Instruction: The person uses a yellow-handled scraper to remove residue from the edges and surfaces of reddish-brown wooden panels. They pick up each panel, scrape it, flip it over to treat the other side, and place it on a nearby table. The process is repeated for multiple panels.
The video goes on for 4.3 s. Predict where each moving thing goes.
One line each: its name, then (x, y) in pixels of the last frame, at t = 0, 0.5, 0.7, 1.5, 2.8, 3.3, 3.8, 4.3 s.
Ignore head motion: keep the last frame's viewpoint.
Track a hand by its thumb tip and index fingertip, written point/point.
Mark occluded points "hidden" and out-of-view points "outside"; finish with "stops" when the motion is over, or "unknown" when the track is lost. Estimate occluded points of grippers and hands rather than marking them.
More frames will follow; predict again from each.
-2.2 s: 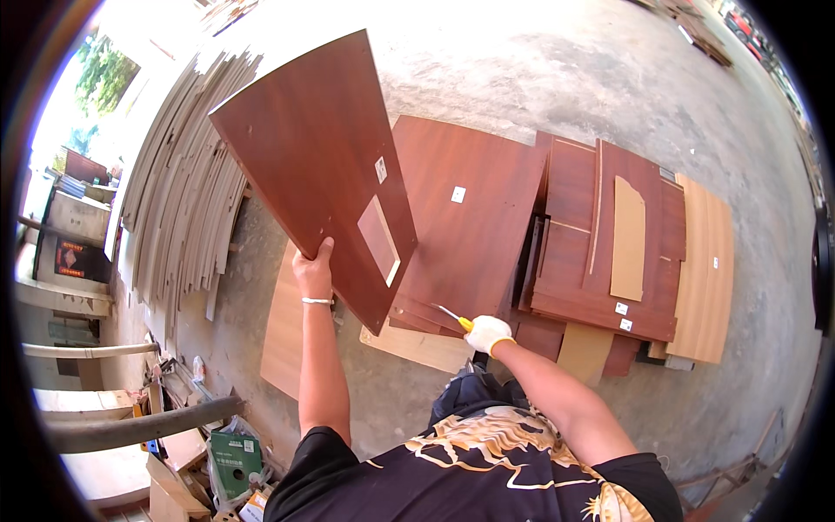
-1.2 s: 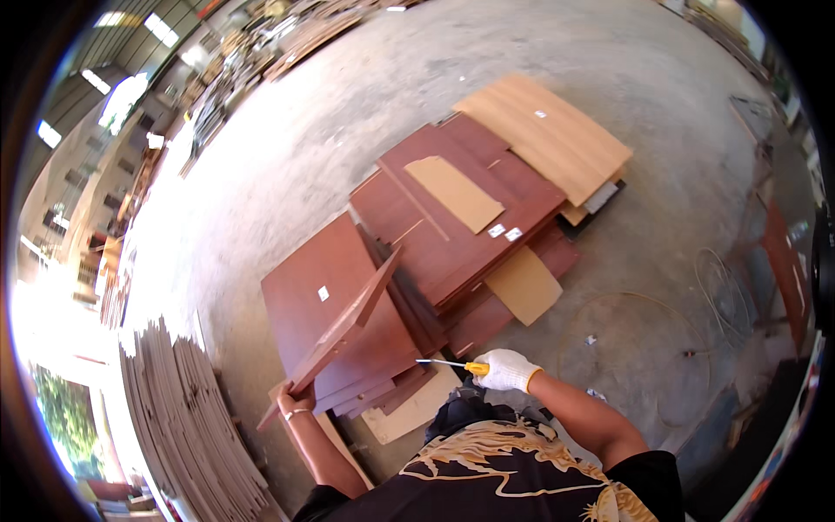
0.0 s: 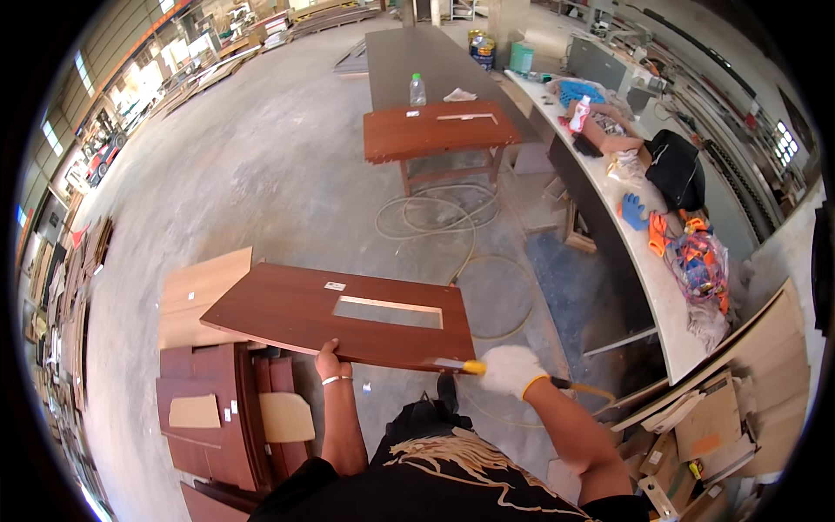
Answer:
reddish-brown panel with rectangular cutout: (339, 316) (408, 240) (399, 225) (416, 141) (437, 129) (433, 129) (422, 130) (422, 130)
yellow-handled tool with metal tip: (471, 367) (468, 279) (512, 258) (542, 227) (524, 201) (541, 175) (494, 182) (499, 260)
left hand: (334, 338)/(331, 332) (394, 265)/(390, 261) (377, 253)/(371, 246) (407, 171)/(399, 168) (442, 167)/(448, 178) (434, 162)/(440, 169) (445, 176)/(453, 181) (415, 316)/(417, 317)
right hand: (489, 371)/(497, 369) (490, 288)/(489, 291) (523, 267)/(526, 263) (542, 233)/(546, 236) (522, 202)/(529, 207) (539, 178)/(545, 183) (496, 185)/(499, 186) (506, 266)/(505, 265)

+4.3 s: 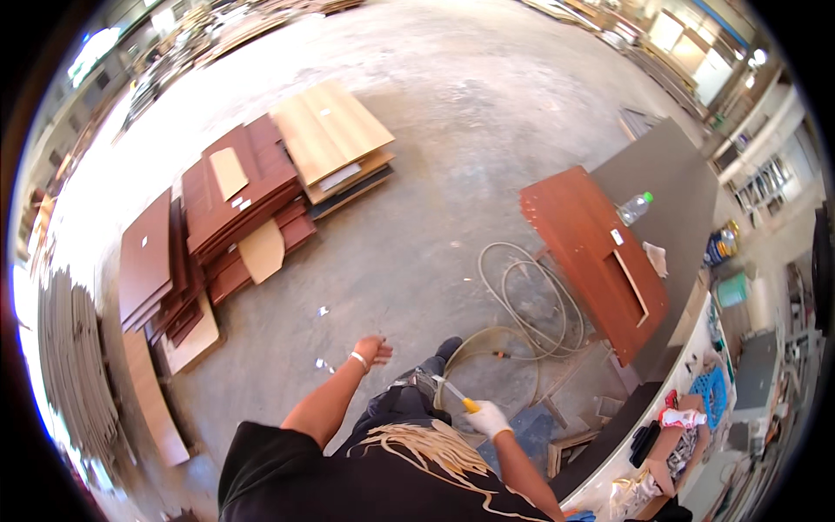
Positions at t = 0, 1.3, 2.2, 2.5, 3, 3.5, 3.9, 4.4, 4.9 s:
yellow-handled tool with metal tip: (468, 405) (543, 309) (564, 273) (572, 265) (508, 346) (321, 329) (218, 367) (183, 323) (179, 262)
left hand: (382, 338)/(386, 339) (333, 383)/(336, 381) (370, 412)/(369, 411) (385, 455)/(386, 455) (351, 458)/(355, 456) (270, 436)/(274, 433) (208, 392)/(212, 386) (181, 345)/(181, 342) (184, 321)/(187, 320)
right hand: (462, 415)/(466, 412) (548, 316)/(551, 316) (566, 280)/(563, 275) (571, 269)/(576, 273) (508, 353)/(516, 354) (328, 340)/(335, 339) (222, 366)/(229, 365) (185, 327)/(189, 329) (175, 267)/(185, 262)

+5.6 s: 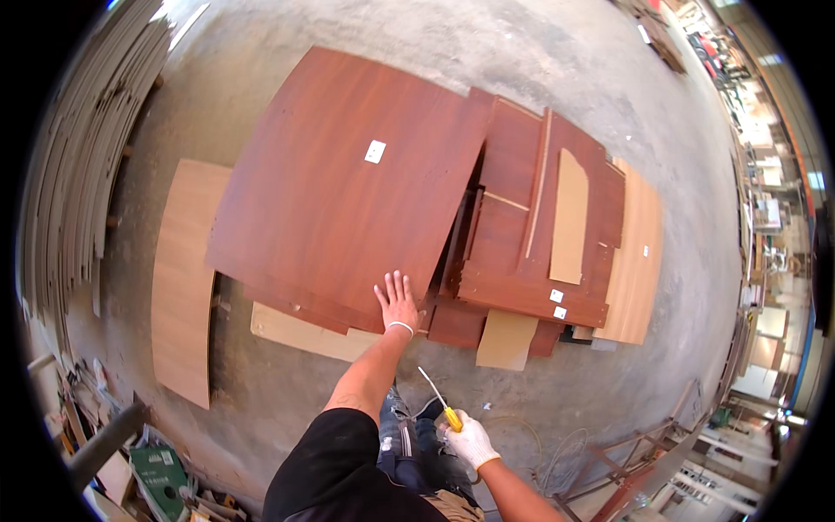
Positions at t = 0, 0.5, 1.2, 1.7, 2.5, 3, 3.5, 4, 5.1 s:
yellow-handled tool with metal tip: (451, 415) (439, 407) (440, 398) (432, 397) (458, 388) (449, 396) (462, 376) (422, 200) (308, 354)
large reddish-brown panel with white label: (350, 180) (350, 183) (344, 181) (347, 180) (351, 175) (353, 210) (345, 273) (349, 278) (342, 284)
plain reddish-brown panel: hidden hidden hidden (224, 213) (274, 145) stops
left hand: (424, 309)/(407, 277) (356, 331)/(345, 304) (304, 305)/(277, 316) (332, 312)/(310, 330) (351, 306)/(356, 310) (346, 353)/(353, 358) (332, 409)/(343, 406) (343, 410)/(358, 404) (343, 420)/(354, 413)
right hand: (443, 423)/(451, 414) (434, 416)/(439, 408) (436, 410)/(442, 400) (427, 408)/(434, 398) (446, 399)/(451, 390) (441, 410)/(444, 403) (455, 388)/(459, 391) (418, 219)/(435, 217) (323, 357)/(329, 355)

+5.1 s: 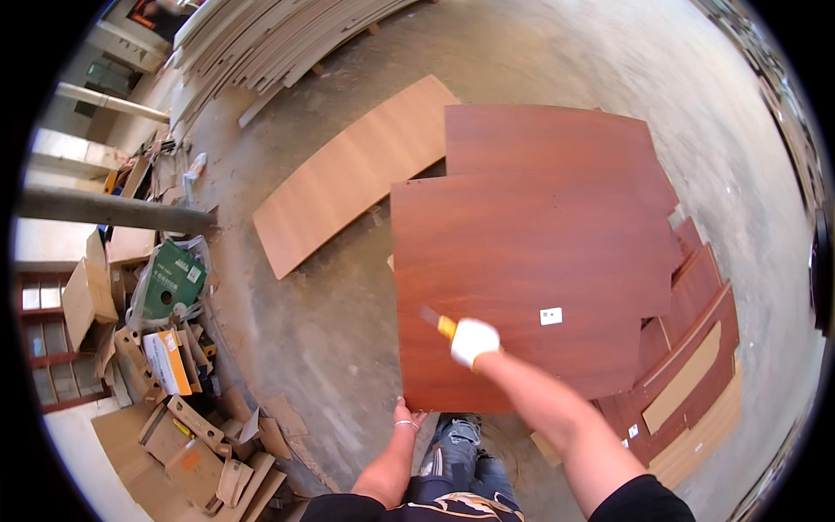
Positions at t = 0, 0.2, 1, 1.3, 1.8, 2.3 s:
yellow-handled tool with metal tip: (446, 326) (470, 425) (584, 446) (502, 454) (577, 422) (665, 417)
large reddish-brown panel with white label: (515, 294) (513, 298) (519, 292) (548, 301) (545, 271) (501, 302)
left hand: (399, 394)/(410, 395) (400, 386)/(405, 390) (399, 366)/(389, 375) (396, 370)/(390, 375) (381, 347)/(373, 349) (359, 380)/(358, 382)
right hand: (459, 340)/(463, 342) (480, 433)/(483, 434) (569, 446)/(568, 451) (498, 462)/(502, 456) (574, 437)/(573, 433) (649, 432)/(646, 435)

